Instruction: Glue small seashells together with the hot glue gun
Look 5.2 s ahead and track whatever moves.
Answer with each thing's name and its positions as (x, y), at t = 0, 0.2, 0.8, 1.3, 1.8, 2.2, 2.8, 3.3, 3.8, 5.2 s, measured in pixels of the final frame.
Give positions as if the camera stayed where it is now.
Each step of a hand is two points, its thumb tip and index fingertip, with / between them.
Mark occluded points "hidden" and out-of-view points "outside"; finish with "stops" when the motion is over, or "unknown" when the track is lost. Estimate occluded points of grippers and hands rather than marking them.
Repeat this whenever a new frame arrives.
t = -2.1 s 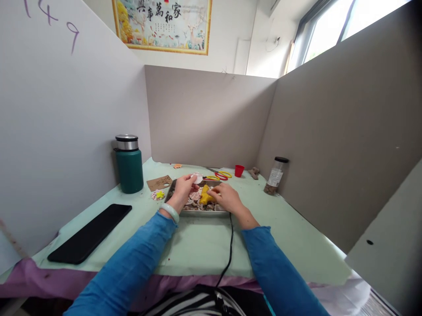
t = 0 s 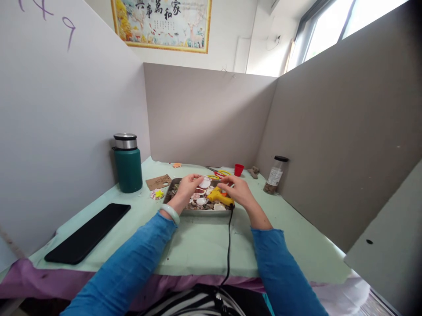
white seashell piece: (205, 183) (208, 185) (209, 187) (207, 188) (208, 191) (211, 186) (210, 186) (210, 187) (212, 187) (210, 191)
left hand: (207, 177)/(204, 179) (209, 179)/(206, 179) (209, 180)/(208, 180) (210, 181)/(209, 184) (212, 183)/(210, 186) (216, 187)/(214, 179) (210, 178)/(210, 183) (210, 181)/(207, 187) (211, 181)/(207, 179) (213, 184)/(214, 187)
right hand: (219, 184)/(221, 184) (212, 180)/(212, 183) (214, 185)/(214, 186) (214, 186)/(214, 189) (215, 187)/(216, 190) (218, 183)/(218, 186) (218, 182)/(217, 187) (217, 183)/(217, 188) (218, 183)/(217, 188) (214, 186)/(215, 192)

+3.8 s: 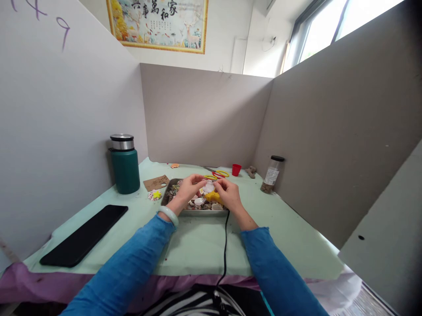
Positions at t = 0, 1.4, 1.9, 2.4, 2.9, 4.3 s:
white seashell piece: (209, 187) (207, 191) (216, 180) (215, 180) (211, 183) (208, 189)
left hand: (208, 181)/(205, 179) (210, 184)/(211, 187) (192, 173)/(194, 180) (202, 197)/(204, 194) (211, 191)/(208, 184) (207, 183)/(205, 184)
right hand: (215, 183)/(215, 188) (212, 186)/(212, 192) (225, 177)/(224, 183) (223, 177)/(223, 184) (218, 180)/(219, 186) (214, 184)/(214, 189)

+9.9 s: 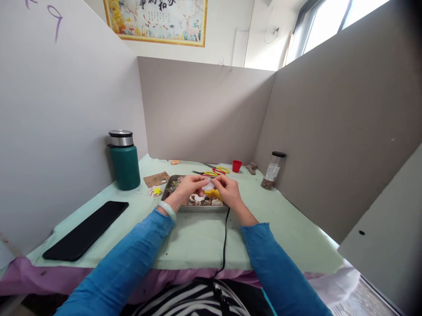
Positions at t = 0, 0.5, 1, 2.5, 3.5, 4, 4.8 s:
white seashell piece: (208, 185) (207, 185) (207, 184) (208, 190) (205, 185) (206, 185) (193, 175)
left hand: (211, 181)/(210, 184) (209, 180)/(209, 183) (210, 179)/(209, 183) (214, 190)/(211, 196) (209, 177)/(205, 181) (210, 178)/(208, 182) (196, 172)/(195, 175)
right hand: (213, 180)/(214, 186) (211, 181)/(214, 188) (212, 179)/(213, 186) (215, 180)/(216, 186) (210, 182)/(214, 186) (213, 181)/(214, 185) (213, 195)/(218, 190)

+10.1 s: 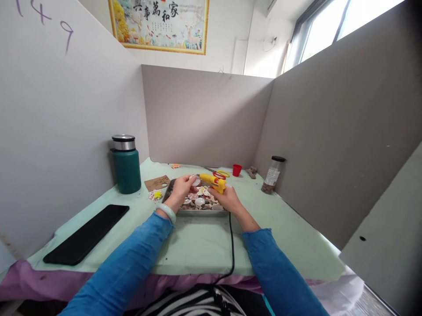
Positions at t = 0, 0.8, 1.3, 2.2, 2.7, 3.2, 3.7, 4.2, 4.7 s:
yellow hot glue gun: (216, 182) (217, 182) (216, 182) (215, 182) (215, 183) (209, 190) (209, 201) stops
white seashell piece: (196, 181) (195, 180) (195, 180) (197, 181) (196, 181) (193, 179) (201, 182) (208, 188) (208, 188)
left hand: (199, 176)/(197, 181) (198, 175)/(196, 180) (197, 175)/(196, 181) (200, 177)/(198, 183) (198, 177)/(196, 182) (195, 174)/(194, 180) (204, 179)/(203, 184) (211, 184)/(210, 189) (211, 184)/(210, 188)

